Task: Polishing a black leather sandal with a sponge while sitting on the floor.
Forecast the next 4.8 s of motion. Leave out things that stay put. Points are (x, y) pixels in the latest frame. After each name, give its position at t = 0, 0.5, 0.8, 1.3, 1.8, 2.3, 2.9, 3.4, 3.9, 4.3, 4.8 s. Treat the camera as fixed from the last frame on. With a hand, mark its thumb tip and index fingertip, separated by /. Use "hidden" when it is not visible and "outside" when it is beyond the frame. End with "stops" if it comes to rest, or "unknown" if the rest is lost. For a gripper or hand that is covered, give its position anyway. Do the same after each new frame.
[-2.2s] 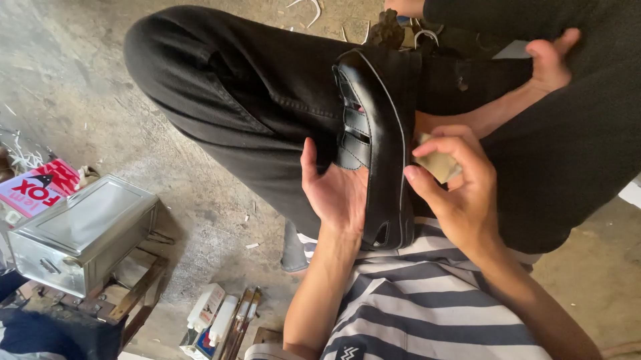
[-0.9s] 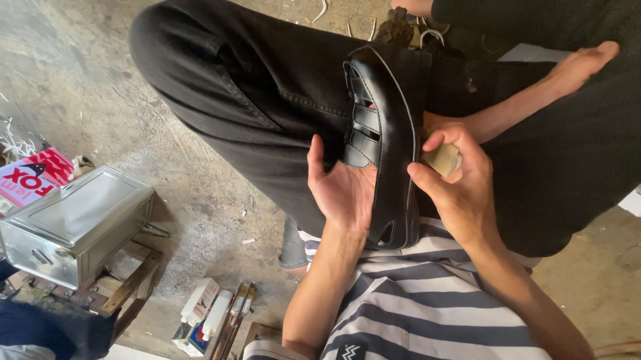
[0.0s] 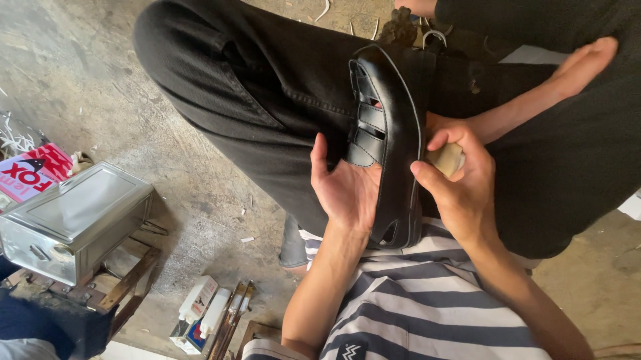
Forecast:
beige sponge: (447, 160) (454, 158) (454, 161) (457, 160) (453, 180) (462, 195) (466, 186) (458, 190) (466, 181) stops
left hand: (321, 131)/(367, 110) (322, 137)/(368, 115) (323, 135)/(370, 114) (323, 137)/(369, 117) (319, 157)/(360, 120) (331, 182)/(383, 132) (325, 175)/(374, 129) (318, 155)/(372, 119) (322, 152)/(381, 118) stops
right hand: (413, 166)/(430, 150) (416, 161)/(439, 150) (421, 156)/(437, 152) (422, 153)/(441, 152) (420, 176)/(430, 174) (435, 175)/(440, 176) (450, 173)/(454, 172) (430, 176)/(435, 172) (431, 170)/(441, 172) stops

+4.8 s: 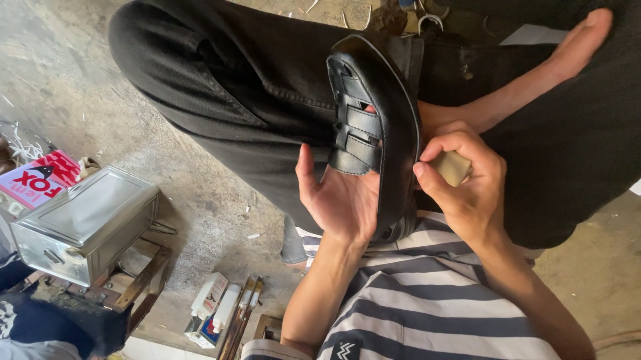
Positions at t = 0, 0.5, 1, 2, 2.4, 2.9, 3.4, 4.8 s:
beige sponge: (452, 168) (451, 166) (455, 168) (441, 171) (454, 174) (448, 183) (439, 179) (455, 184)
left hand: (306, 144)/(364, 105) (305, 145)/(361, 108) (306, 144)/(361, 106) (311, 142)/(361, 102) (308, 144)/(362, 104) (310, 149)/(364, 107) (312, 152)/(370, 110) (306, 144)/(351, 107)
right hand: (416, 162)/(427, 165) (415, 161)/(425, 163) (419, 157)/(429, 162) (425, 151)/(427, 157) (430, 158)/(437, 159) (419, 161)/(421, 164) (425, 161)/(429, 165) (413, 172)/(410, 162)

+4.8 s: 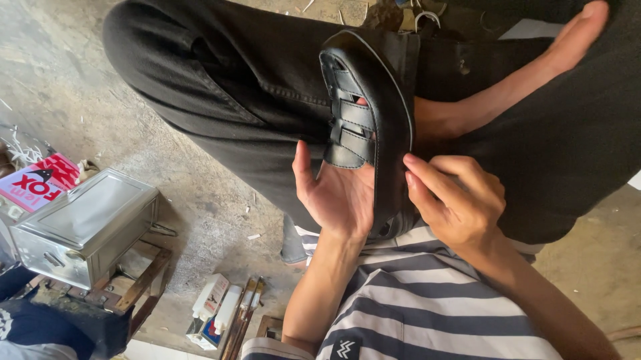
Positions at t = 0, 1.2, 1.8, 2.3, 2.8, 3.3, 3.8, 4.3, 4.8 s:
beige sponge: (453, 180) (453, 181) (444, 184) (434, 174) (443, 169) (454, 159) (426, 164) (422, 168) (496, 40)
left hand: (303, 142)/(347, 104) (300, 143)/(345, 105) (303, 140)/(348, 102) (308, 142)/(366, 102) (306, 141)/(358, 101) (303, 134)/(351, 100) (312, 137)/(364, 107) (318, 133)/(355, 100) (309, 133)/(353, 98)
right hand: (411, 168)/(407, 158) (414, 169)/(407, 162) (411, 160)/(413, 157) (423, 152)/(424, 162) (426, 150)/(434, 152) (435, 161)/(445, 131) (412, 142)/(416, 146) (406, 146)/(408, 150) (473, 24)/(492, 24)

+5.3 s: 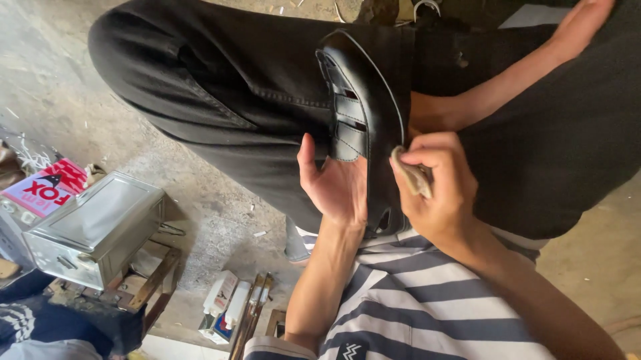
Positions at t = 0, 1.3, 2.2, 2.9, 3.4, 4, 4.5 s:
black leather sandal: (372, 133) (370, 180) (372, 173) (381, 167) (391, 150) (402, 137) (385, 144)
beige sponge: (413, 173) (477, 235) (476, 226) (477, 210) (483, 167) (488, 171) (456, 162)
left hand: (308, 134)/(352, 100) (296, 209)/(341, 161) (307, 194)/(355, 156) (310, 182)/(363, 141) (351, 162)/(373, 144) (413, 160)/(401, 208) (405, 161)/(391, 206)
right hand: (395, 158)/(406, 158) (430, 231)/(447, 234) (431, 222)/(452, 229) (425, 200)/(459, 210) (469, 174)/(481, 154) (462, 167)/(479, 144) (441, 145)/(464, 156)

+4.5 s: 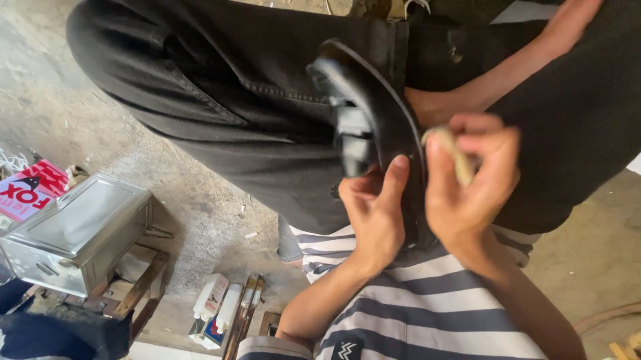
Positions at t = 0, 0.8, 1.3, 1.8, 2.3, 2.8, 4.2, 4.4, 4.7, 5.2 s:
black leather sandal: (381, 138) (393, 142) (397, 139) (382, 130) (375, 121) (384, 117) (393, 145) (399, 144) (406, 140) (415, 148)
beige sponge: (453, 155) (464, 200) (504, 162) (434, 173) (435, 175) (450, 59) (508, 195) (510, 195) (515, 198) (529, 201)
left hand: (401, 156)/(387, 201) (424, 176)/(417, 212) (427, 167)/(422, 185) (408, 153)/(415, 171) (393, 150)/(398, 162) (404, 135)/(370, 183) (427, 192)/(437, 183) (434, 191)/(443, 187) (431, 193)/(438, 172) (433, 191)/(416, 228)
right hand: (438, 138)/(461, 149) (445, 182)/(473, 187) (492, 151)/(513, 155) (422, 156)/(425, 153) (413, 157)/(410, 160) (426, 55)/(434, 49) (460, 180)/(468, 184) (459, 178)/(474, 185) (461, 178)/(477, 186) (471, 183)/(486, 183)

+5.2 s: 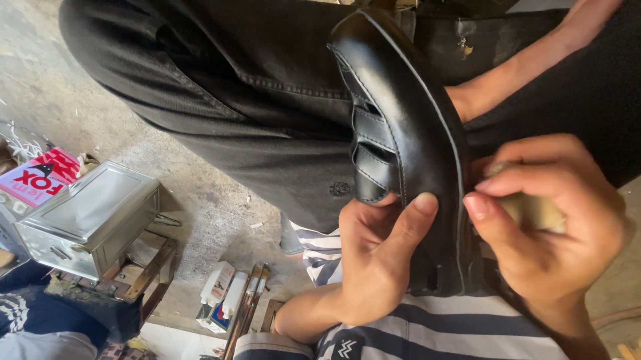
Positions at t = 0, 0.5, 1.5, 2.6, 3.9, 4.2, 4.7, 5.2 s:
black leather sandal: (413, 150) (406, 151) (406, 154) (413, 150) (405, 158) (397, 156) (373, 169) (401, 186)
beige sponge: (531, 209) (509, 203) hidden (515, 219) (519, 219) (525, 226) (520, 244) (525, 252)
left hand: (430, 195)/(411, 233) (424, 191)/(396, 239) (428, 203)/(404, 249) (432, 199)/(423, 238) (434, 230)/(397, 216) (432, 219)/(421, 202) (423, 228)/(444, 217) (449, 243)/(432, 227)
right hand: (471, 187)/(487, 188) (464, 202)/(451, 194) (470, 203)/(465, 205) (471, 193)/(462, 200) (469, 203)/(481, 207) (467, 208)/(480, 207) (457, 203)/(466, 204) (486, 219)/(493, 213)

